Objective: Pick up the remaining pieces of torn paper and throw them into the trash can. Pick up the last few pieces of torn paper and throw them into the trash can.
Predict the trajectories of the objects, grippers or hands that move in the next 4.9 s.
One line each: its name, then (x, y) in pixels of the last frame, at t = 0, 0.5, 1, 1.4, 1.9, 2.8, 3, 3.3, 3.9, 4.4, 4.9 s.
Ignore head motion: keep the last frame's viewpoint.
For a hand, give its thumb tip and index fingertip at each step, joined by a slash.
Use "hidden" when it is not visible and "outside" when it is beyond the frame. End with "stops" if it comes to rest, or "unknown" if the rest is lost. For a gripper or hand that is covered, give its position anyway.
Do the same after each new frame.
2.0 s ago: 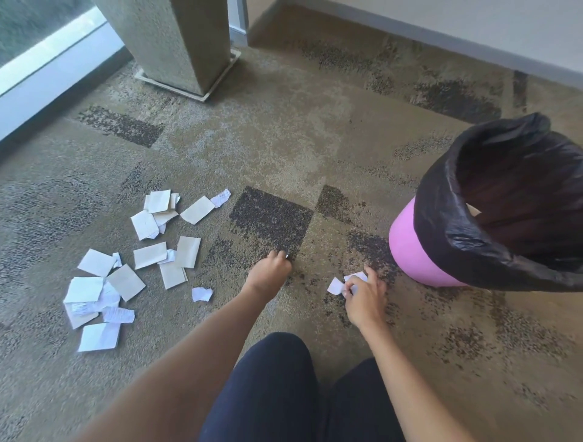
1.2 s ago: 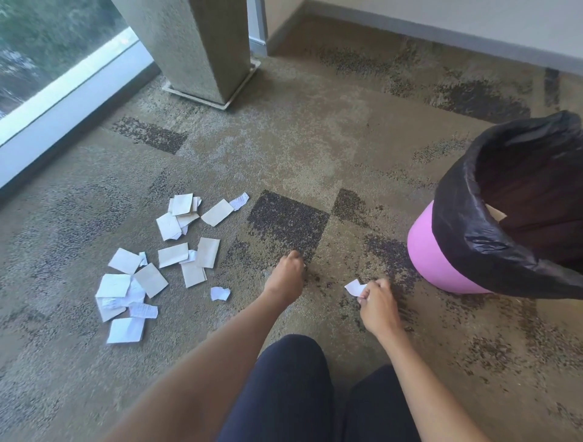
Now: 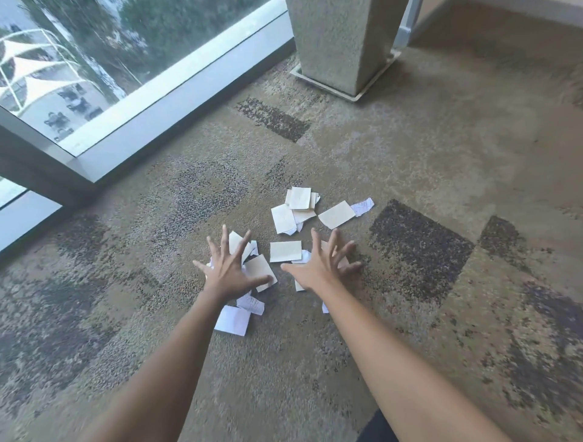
bunch of white and beige torn paper: (241, 283) (237, 293) (247, 313) (243, 318) (320, 276) outside outside outside hidden hidden hidden
bunch of beige torn paper: (301, 258) (294, 268) (315, 304) (322, 323) (401, 312) outside outside outside hidden hidden hidden
small stack of beige and written paper: hidden hidden hidden hidden (280, 336) (280, 336) (280, 336) (280, 336) (280, 336) (280, 336) (265, 330)
small white paper scrap: (325, 308) (325, 308) (325, 308) (325, 308) (325, 308) (325, 308) (325, 308) (325, 308) (325, 308) (367, 373) (362, 382)
left hand: (273, 278)/(253, 233) (250, 337)/(249, 263) (252, 312)/(244, 290) (229, 314)/(231, 310) (335, 293)/(327, 273) outside outside outside (431, 302)/(431, 286) (295, 355)/(292, 297) (268, 335)/(274, 318)
right hand: (282, 265)/(314, 230) (265, 309)/(267, 263) (299, 321)/(283, 298) (318, 332)/(322, 319) (387, 300)/(402, 305) outside outside outside outside (371, 388)/(386, 346) (372, 373)/(366, 359)

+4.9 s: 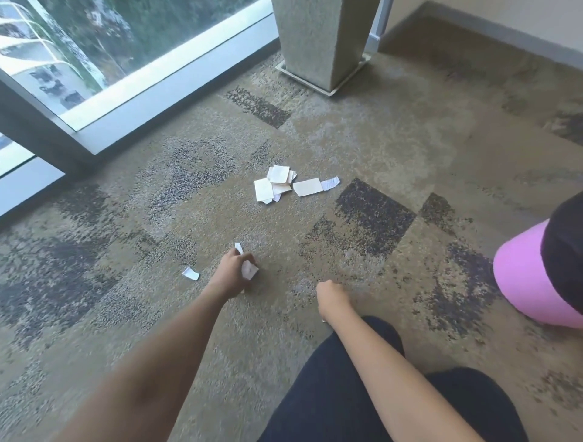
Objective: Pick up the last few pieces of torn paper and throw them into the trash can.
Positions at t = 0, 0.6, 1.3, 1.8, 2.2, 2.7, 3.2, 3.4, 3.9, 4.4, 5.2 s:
small stack of beige and written paper: (247, 271) (288, 270) (300, 252) (295, 250) (299, 252) (310, 257) (338, 260) (386, 245) outside hidden hidden
tiny white paper scrap: (239, 248) (239, 248) (239, 248) (239, 248) (240, 249) (250, 250) (257, 252) (319, 234) outside hidden hidden
left hand: (249, 281)/(254, 268) (288, 265)/(285, 261) (245, 237)/(219, 236) (199, 273)/(201, 268) (254, 250)/(250, 248) (249, 250)/(245, 250) (264, 252)/(260, 251) (327, 239)/(324, 237) outside outside (286, 203)/(288, 163)
right hand: (330, 307)/(327, 299) (304, 263)/(293, 273) (315, 230)/(291, 237) (307, 231)/(286, 237) (309, 233)/(288, 240) (319, 237)/(297, 243) (350, 239)/(325, 241) (404, 227)/(375, 220) outside outside (340, 203)/(345, 192)

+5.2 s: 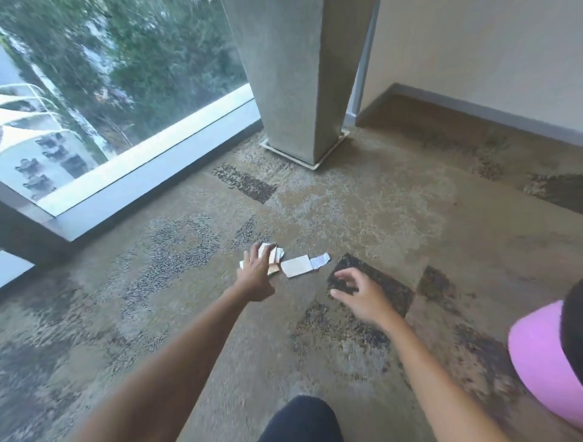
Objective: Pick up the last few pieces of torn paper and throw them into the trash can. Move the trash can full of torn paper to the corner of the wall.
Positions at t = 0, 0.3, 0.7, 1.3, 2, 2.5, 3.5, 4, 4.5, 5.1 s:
pile of cream paper squares: (265, 258) (263, 264) (263, 267) (261, 280) (245, 290) (346, 271) outside hidden hidden hidden
beige paper piece with written scrap: (302, 265) (302, 265) (292, 262) (289, 274) (304, 302) (411, 306) outside hidden hidden hidden
left hand: (271, 288)/(272, 244) (249, 283)/(272, 235) (243, 282)/(281, 244) (250, 290)/(266, 260) (246, 293)/(244, 289) (350, 276)/(342, 271) outside outside outside outside
right hand: (328, 291)/(333, 275) (295, 271)/(327, 247) (272, 261)/(300, 243) (293, 276)/(294, 269) (305, 304)/(303, 303) (420, 309)/(417, 302) outside outside outside outside

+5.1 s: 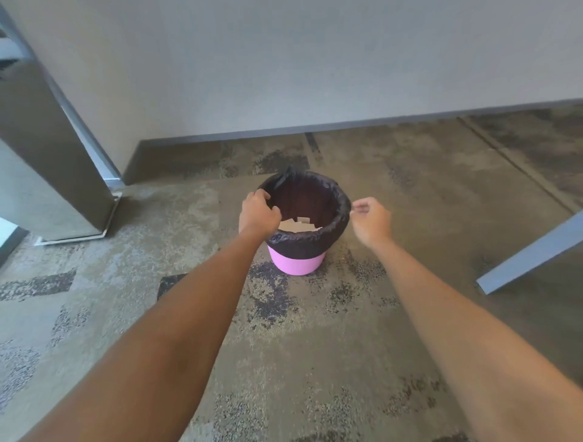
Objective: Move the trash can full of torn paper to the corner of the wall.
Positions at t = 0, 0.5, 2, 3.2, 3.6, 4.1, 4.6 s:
pink trash can with black liner: (301, 221) (302, 217) (306, 230) (180, 155) (167, 146) (163, 152) (164, 156)
left hand: (274, 207)/(267, 198) (273, 223)/(272, 220) (252, 179)/(254, 180) (107, 84)/(111, 90) (107, 89)/(110, 94) (113, 111)/(117, 114) (118, 117)/(118, 119)
right hand: (355, 213)/(355, 207) (357, 207)/(357, 207) (347, 174)/(348, 176) (194, 85)/(199, 90) (179, 83)/(181, 86) (173, 102)/(176, 105) (173, 108)/(180, 108)

